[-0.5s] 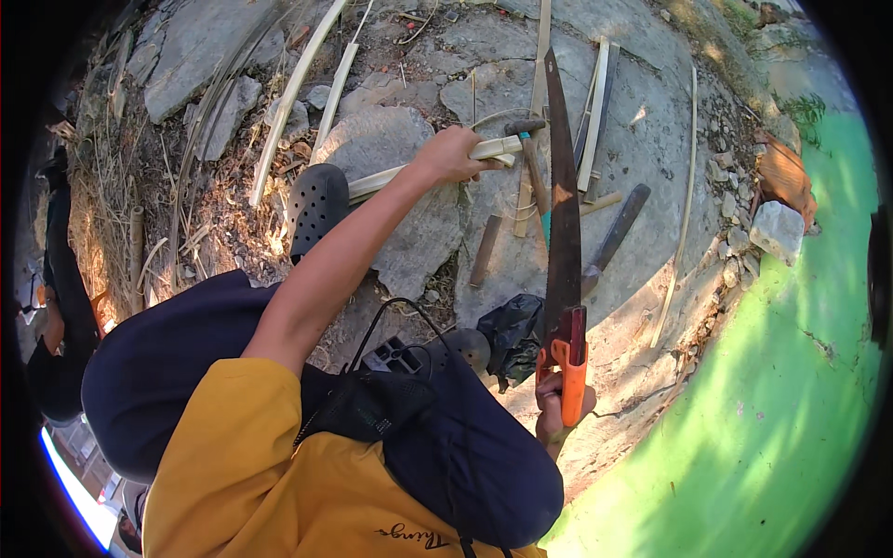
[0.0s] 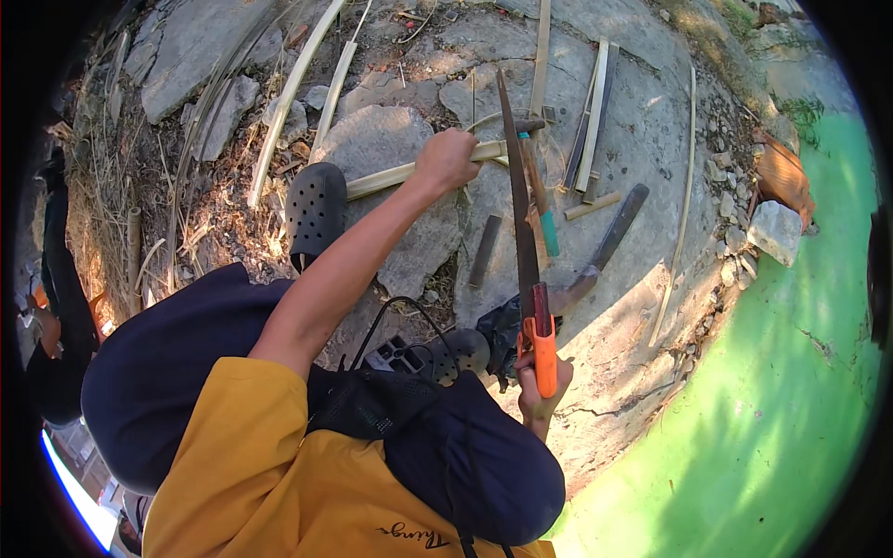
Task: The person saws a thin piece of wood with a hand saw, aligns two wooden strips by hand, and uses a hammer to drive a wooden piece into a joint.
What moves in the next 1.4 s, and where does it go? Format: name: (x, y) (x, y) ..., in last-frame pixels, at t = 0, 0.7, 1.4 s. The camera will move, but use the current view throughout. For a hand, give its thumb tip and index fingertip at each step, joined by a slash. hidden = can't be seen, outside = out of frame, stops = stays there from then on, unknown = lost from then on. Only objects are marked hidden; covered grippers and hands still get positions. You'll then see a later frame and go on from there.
hand saw with orange handle: (527, 251) (512, 236) (511, 210)
right hand: (524, 364)/(519, 360) (506, 330)/(505, 327) (507, 301)/(505, 299)

